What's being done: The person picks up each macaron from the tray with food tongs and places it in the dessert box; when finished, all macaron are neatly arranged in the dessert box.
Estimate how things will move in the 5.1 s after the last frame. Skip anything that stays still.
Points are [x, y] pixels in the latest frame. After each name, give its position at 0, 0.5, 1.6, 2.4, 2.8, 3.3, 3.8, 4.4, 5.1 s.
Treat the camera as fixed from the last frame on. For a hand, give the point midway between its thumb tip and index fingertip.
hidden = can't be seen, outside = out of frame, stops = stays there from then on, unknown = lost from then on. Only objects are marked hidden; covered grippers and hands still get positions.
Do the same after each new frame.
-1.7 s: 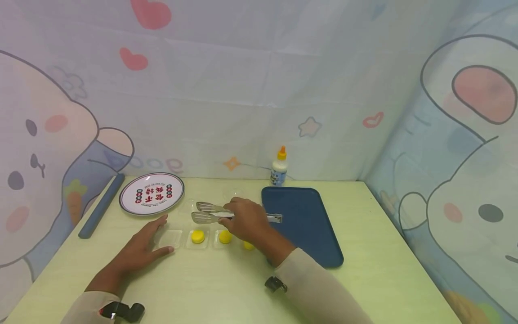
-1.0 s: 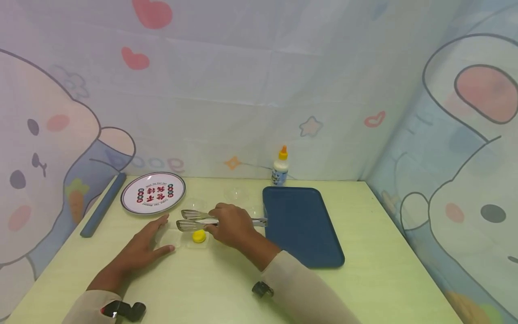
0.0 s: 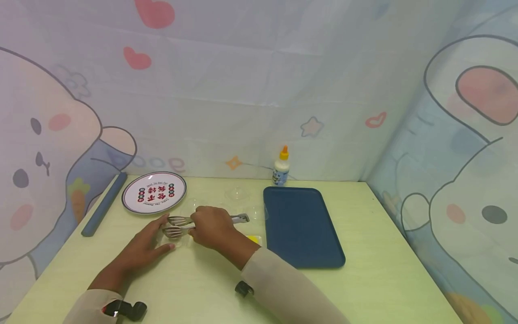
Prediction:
metal food tongs: [205, 223] [202, 224] [217, 221] [272, 217] [303, 218] [340, 228] [361, 229] [371, 231] [370, 231]
right hand: [196, 225] [194, 226] [206, 220] [256, 209] [285, 209] [319, 215] [338, 215] [352, 216] [350, 217]

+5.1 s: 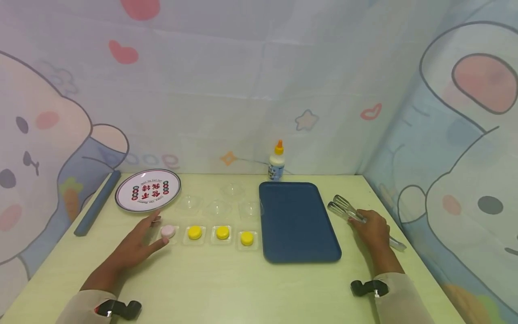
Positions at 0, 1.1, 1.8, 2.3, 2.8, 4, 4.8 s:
left hand: [168, 221] [183, 207] [219, 201] [232, 200] [241, 203] [245, 208] [242, 201]
right hand: [346, 211] [325, 201] [290, 198] [275, 198] [267, 199] [259, 206] [259, 203]

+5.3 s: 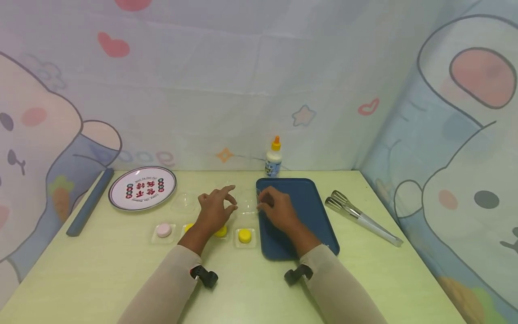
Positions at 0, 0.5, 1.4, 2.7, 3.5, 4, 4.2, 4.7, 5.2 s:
clear plastic dome lid: [247, 204] [248, 206] [248, 213] [246, 230] stops
left hand: [236, 195] [239, 201] [240, 212] [239, 226] [239, 229] [239, 230] [239, 229] [239, 230] [239, 226]
right hand: [257, 199] [257, 201] [256, 214] [253, 226] [252, 229] [253, 229] [253, 230] [253, 231] [253, 226]

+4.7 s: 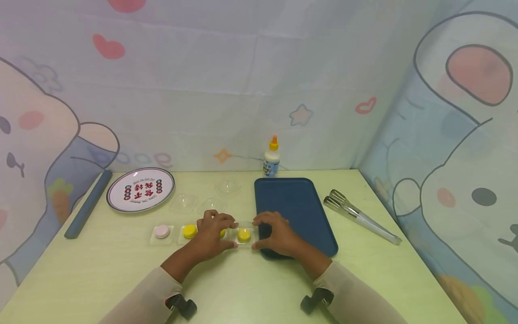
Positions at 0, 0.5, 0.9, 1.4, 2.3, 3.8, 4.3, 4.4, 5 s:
left hand: [237, 231] [238, 227] [237, 224] [228, 215] [208, 201] [206, 195] [206, 191] [205, 190] [206, 200]
right hand: [251, 231] [251, 226] [250, 224] [247, 219] [235, 202] [221, 198] [227, 191] [228, 189] [227, 200]

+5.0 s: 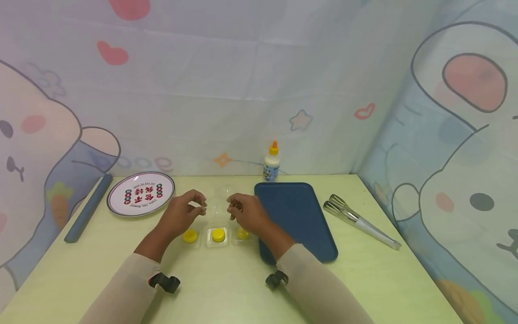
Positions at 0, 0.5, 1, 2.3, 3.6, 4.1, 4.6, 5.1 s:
clear plastic dome lid: [217, 209] [215, 213] [215, 223] [218, 232] stops
left hand: [206, 204] [209, 207] [210, 218] [214, 228] [214, 229] [214, 228] [215, 228] [204, 213]
right hand: [227, 203] [225, 208] [223, 218] [225, 228] [225, 229] [225, 228] [226, 227] [226, 221]

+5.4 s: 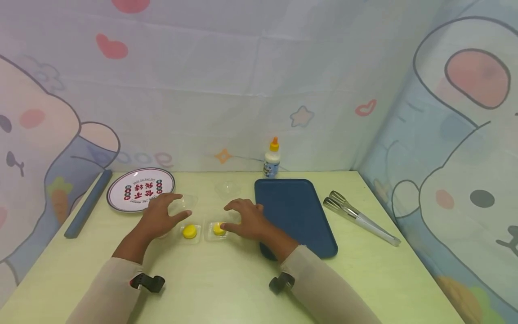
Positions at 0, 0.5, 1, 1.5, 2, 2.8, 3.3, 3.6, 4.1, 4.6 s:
clear plastic dome lid: [187, 202] [187, 202] [187, 202] [188, 201] [192, 201] [208, 200] [207, 202] [205, 203] [199, 202] [192, 211]
left hand: [190, 202] [187, 199] [186, 199] [184, 202] [188, 200] [201, 198] [196, 191] [196, 195] [194, 198] [188, 207]
right hand: [224, 214] [222, 210] [221, 209] [221, 209] [219, 208] [221, 193] [219, 194] [216, 198] [210, 199] [202, 207]

